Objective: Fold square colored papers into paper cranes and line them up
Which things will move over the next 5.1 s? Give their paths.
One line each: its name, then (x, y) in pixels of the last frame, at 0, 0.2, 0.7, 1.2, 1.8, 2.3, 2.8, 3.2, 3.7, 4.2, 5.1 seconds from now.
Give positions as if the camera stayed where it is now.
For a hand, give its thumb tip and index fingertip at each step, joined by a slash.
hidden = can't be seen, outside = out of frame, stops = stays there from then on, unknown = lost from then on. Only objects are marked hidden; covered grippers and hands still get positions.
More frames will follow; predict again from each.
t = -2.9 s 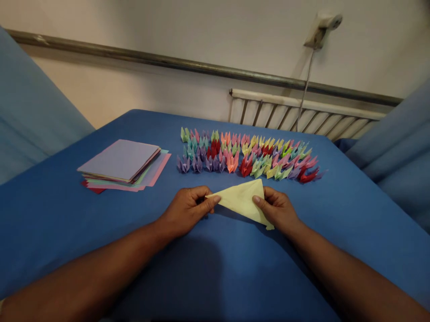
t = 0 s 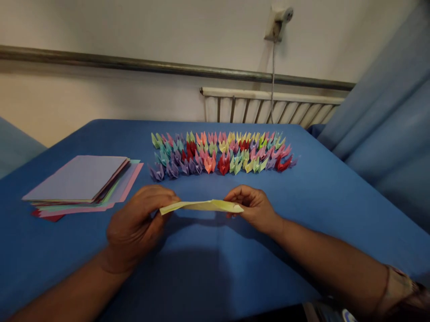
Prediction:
left hand: (174, 206)/(180, 206) (178, 201)/(183, 201) (181, 199)/(183, 199) (205, 195)/(201, 202) (224, 240)/(215, 205) (200, 271)/(179, 231) (226, 257)/(213, 209) (228, 252)/(213, 206) (224, 252)/(218, 207) (205, 242)/(188, 204) (216, 214)/(205, 190)
right hand: (226, 209)/(227, 202) (225, 216)/(222, 202) (227, 205)/(228, 210) (211, 233)/(207, 201) (208, 247)/(202, 215) unknown

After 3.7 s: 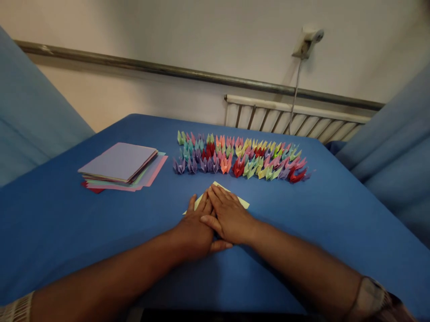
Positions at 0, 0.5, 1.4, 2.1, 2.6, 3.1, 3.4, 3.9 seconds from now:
pale yellow origami paper: (219, 196) (211, 200) (216, 199) (224, 195) (221, 194) (223, 193) (221, 191) (226, 219)
left hand: (229, 246)/(228, 204) (214, 233)/(202, 197) (226, 210)/(218, 186) (222, 211)/(224, 198) (213, 208)/(222, 206) (210, 203)/(220, 195) (219, 206)/(225, 195) (231, 201)/(228, 198)
right hand: (200, 220)/(208, 191) (206, 215)/(215, 188) (213, 216)/(218, 188) (255, 178)/(252, 173) (247, 184)/(242, 181) (247, 205)/(232, 191) (236, 198)/(233, 198) (231, 196)/(236, 203)

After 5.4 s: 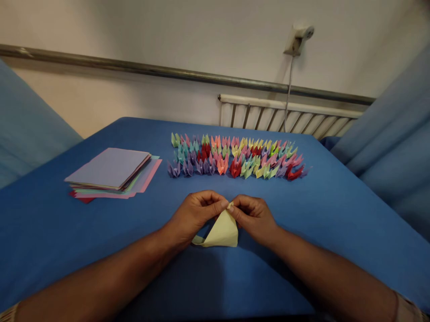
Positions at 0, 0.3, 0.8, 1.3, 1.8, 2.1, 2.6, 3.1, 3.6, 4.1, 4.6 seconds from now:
pale yellow origami paper: (223, 231) (223, 231) (223, 233) (223, 233) (225, 234) (226, 233) (225, 237) (231, 253) (225, 256) (221, 256) (216, 258)
left hand: (231, 203)/(225, 208) (232, 206)/(228, 209) (232, 207)/(226, 211) (232, 208)/(224, 211) (235, 214)/(227, 213) (233, 207)/(228, 214) (230, 205)/(225, 212) (232, 206)/(224, 212) (229, 211)/(222, 214) (231, 213)/(225, 220) (230, 212)/(224, 219)

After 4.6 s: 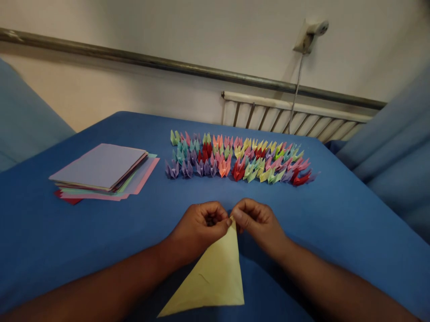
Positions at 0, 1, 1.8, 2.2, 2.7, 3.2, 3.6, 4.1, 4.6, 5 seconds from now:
pale yellow origami paper: (218, 276) (212, 246) (232, 232) (230, 234) (231, 233) (236, 225) (230, 226) (225, 215) (223, 220) (222, 213)
left hand: (234, 221)/(227, 228) (222, 193)/(215, 201) (227, 205)/(223, 199) (231, 214)/(223, 194) (215, 225)/(229, 211) (218, 237)/(223, 237) (211, 225)/(222, 223) (220, 230)/(221, 227) (227, 250)/(232, 208) (223, 228)/(225, 215)
right hand: (233, 210)/(235, 223) (218, 221)/(227, 220) (233, 206)/(232, 202) (228, 220)/(224, 201) (247, 210)/(236, 204) (257, 223)/(239, 206) (248, 267)/(229, 222) (238, 228)/(231, 226) (231, 241)/(224, 231) (230, 219)/(235, 226)

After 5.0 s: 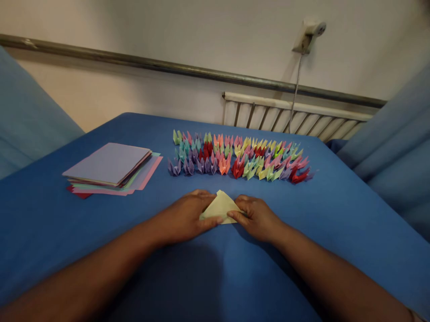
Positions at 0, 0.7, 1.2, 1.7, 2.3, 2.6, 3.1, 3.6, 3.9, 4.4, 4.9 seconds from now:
pale yellow origami paper: (221, 208) (222, 208) (225, 210) (222, 213) (223, 215) (222, 214) (223, 215) (224, 214) (224, 214) (226, 206) (220, 195)
left hand: (222, 221)/(223, 210) (219, 208)/(215, 195) (220, 212)/(218, 189) (225, 204)/(224, 208) (224, 205)/(220, 212) (224, 206)/(220, 213) (226, 207)/(218, 215) (225, 207)/(221, 212) (224, 206)/(220, 213) (222, 200)/(214, 208) (218, 192)/(213, 195)
right hand: (228, 214)/(233, 221) (229, 209)/(237, 198) (228, 208)/(235, 207) (228, 211)/(232, 212) (227, 209)/(231, 219) (227, 210)/(232, 220) (227, 210)/(235, 222) (228, 208)/(238, 221) (227, 209)/(238, 221) (230, 197)/(237, 207) (227, 204)/(220, 196)

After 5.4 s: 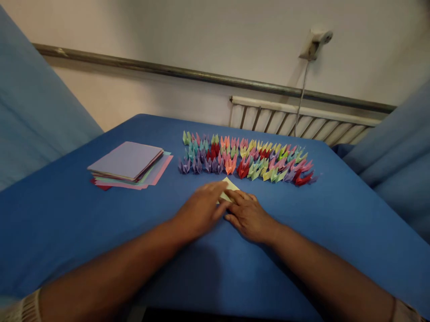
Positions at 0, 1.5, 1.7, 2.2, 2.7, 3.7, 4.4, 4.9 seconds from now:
pale yellow origami paper: (227, 190) (229, 192) (230, 193) (228, 191) (224, 189) (229, 205) (234, 199) (233, 197)
left hand: (228, 207)/(231, 188) (235, 235)/(230, 194) (235, 234)/(229, 194) (225, 204)/(224, 181) (227, 195)/(226, 189) (222, 198)/(219, 177) (223, 203)/(225, 198) (223, 201)/(221, 177)
right hand: (225, 217)/(219, 200) (251, 217)/(247, 209) (259, 212)/(262, 211) (239, 204)/(240, 187) (243, 195)/(243, 180) (243, 196)/(248, 181) (256, 186)/(251, 174) (246, 200)/(245, 188)

